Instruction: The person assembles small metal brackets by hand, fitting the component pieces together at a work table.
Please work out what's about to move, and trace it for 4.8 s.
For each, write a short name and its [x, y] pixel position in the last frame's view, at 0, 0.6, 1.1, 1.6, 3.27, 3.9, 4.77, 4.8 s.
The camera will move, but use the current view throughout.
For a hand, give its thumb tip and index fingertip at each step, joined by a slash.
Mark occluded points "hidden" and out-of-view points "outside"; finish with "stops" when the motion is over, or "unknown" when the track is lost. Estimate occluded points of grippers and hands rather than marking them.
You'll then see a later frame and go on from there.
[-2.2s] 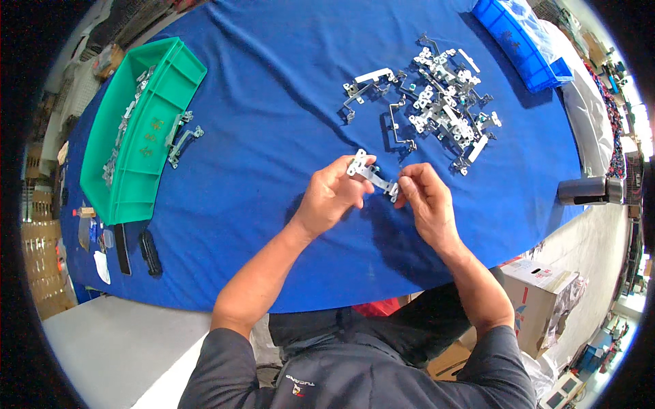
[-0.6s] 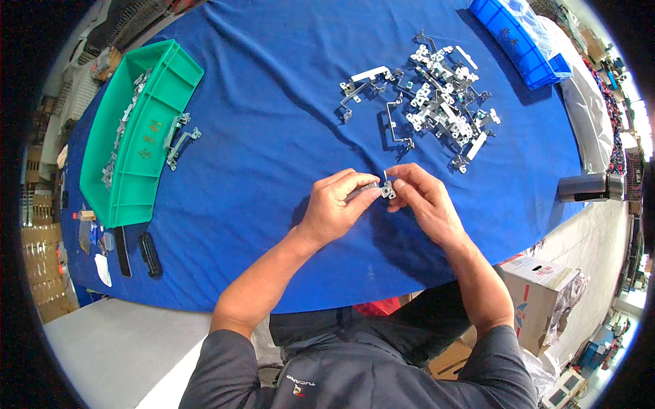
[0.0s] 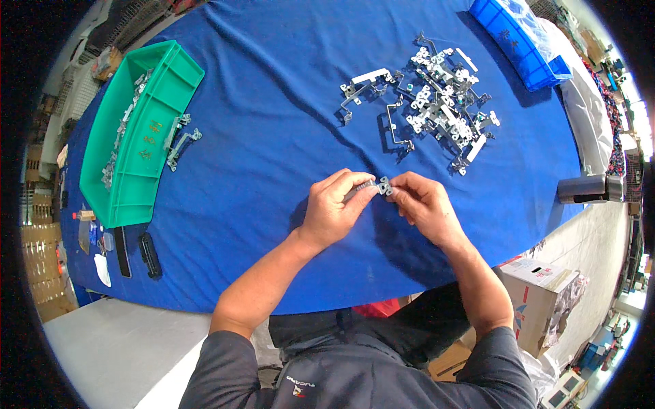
left hand: [374, 188]/[371, 180] [381, 199]/[379, 191] [375, 188]/[372, 181] [380, 197]/[378, 189] [374, 189]/[374, 182] [379, 196]/[377, 190] stops

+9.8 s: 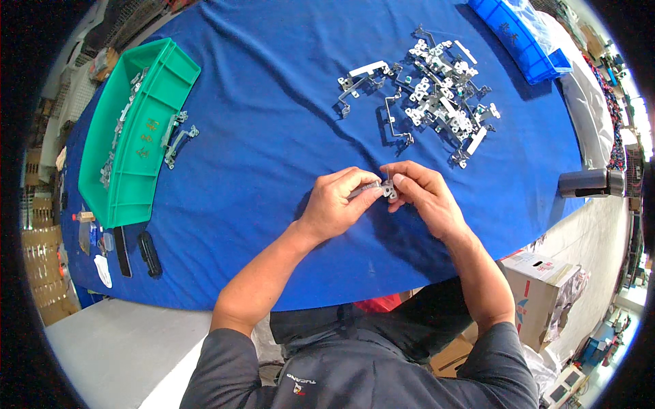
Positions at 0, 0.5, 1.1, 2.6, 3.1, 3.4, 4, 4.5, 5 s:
silver metal bracket: [370, 187] [373, 195] [369, 180] [374, 192] [369, 184] [371, 190] [369, 184] [373, 193] [364, 173]
small metal pin: [388, 176] [398, 167] hidden [406, 161] hidden hidden hidden hidden hidden
left hand: [378, 189]/[376, 183] [383, 198]/[381, 190] [375, 183]/[372, 176] [381, 193]/[380, 185] [378, 185]/[374, 178] [380, 192]/[379, 185] [376, 185]/[374, 178] [382, 195]/[381, 187] [369, 177]/[366, 170]

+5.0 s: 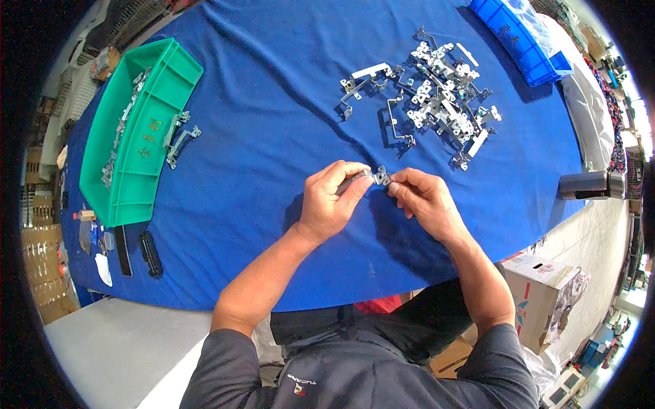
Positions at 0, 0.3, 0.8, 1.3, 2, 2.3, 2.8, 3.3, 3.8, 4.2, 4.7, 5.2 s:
silver metal bracket: [365, 175] [368, 179] [371, 187] [369, 180] [370, 182] [371, 186] [372, 193] [370, 186] [374, 194] [369, 182] [374, 194] [370, 187]
left hand: [371, 179]/[368, 172] [374, 182]/[371, 176] [379, 190]/[378, 183] [376, 186]/[373, 179] [377, 185]/[374, 178] [378, 187]/[376, 182] [381, 196]/[380, 189] [377, 187]/[374, 180] [383, 198]/[381, 189] [376, 185]/[373, 179] [383, 197]/[382, 190] [378, 187]/[375, 181]
right hand: [391, 186]/[388, 186] [391, 188]/[389, 188] [394, 182]/[385, 178] [399, 177]/[396, 178] [394, 190]/[393, 186] [395, 190]/[393, 188] [395, 183]/[387, 184] [394, 188]/[390, 189] [401, 173]/[393, 174] [392, 188]/[388, 189] [394, 181]/[386, 180] [392, 189]/[387, 190]

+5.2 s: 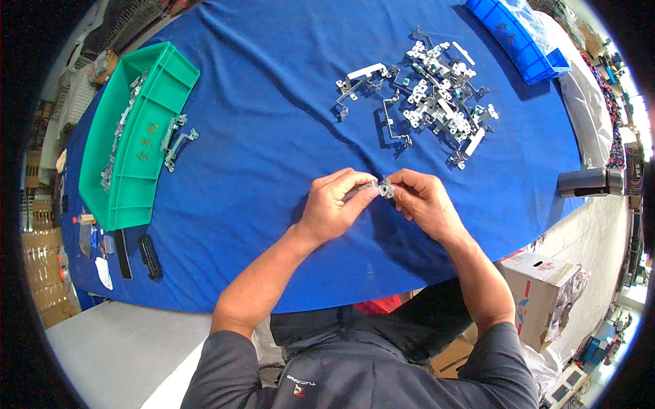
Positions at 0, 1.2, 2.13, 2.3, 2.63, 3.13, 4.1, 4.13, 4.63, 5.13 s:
small metal pin: hidden hidden hidden hidden [388, 176] hidden hidden hidden hidden [405, 162]
right hand: [389, 189]/[385, 190] [391, 180]/[381, 178] [390, 190]/[384, 190] [392, 187]/[386, 188] [393, 181]/[382, 179] [393, 184]/[387, 186] [390, 185]/[386, 188] [388, 188]/[384, 190] [392, 187]/[387, 188] [401, 170]/[394, 170]

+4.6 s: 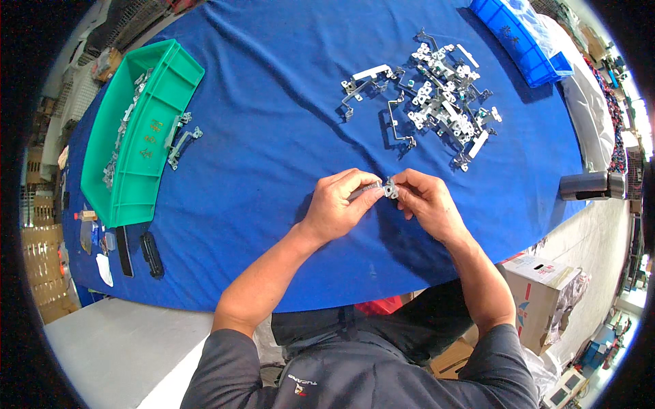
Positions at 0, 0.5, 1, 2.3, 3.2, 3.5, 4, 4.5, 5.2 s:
silver metal bracket: [372, 187] [375, 193] [369, 181] [359, 180] [341, 176] [346, 175] [353, 175] [359, 179] [366, 190]
small metal pin: hidden [408, 163] hidden [393, 166] [397, 166] [397, 167] hidden hidden [420, 175]
left hand: [380, 191]/[378, 184] [384, 196]/[382, 188] [376, 183]/[372, 176] [367, 184]/[364, 171] [335, 183]/[328, 160] [344, 185]/[335, 162] [351, 182]/[343, 160] [361, 187]/[354, 169] [366, 198]/[362, 180]
right hand: [395, 188]/[390, 189] [404, 172]/[397, 172] [394, 188]/[389, 188] [395, 173]/[394, 175] [403, 179]/[407, 172] [406, 178]/[409, 174] [410, 172]/[415, 171] [417, 174]/[420, 172] [425, 180]/[429, 180]

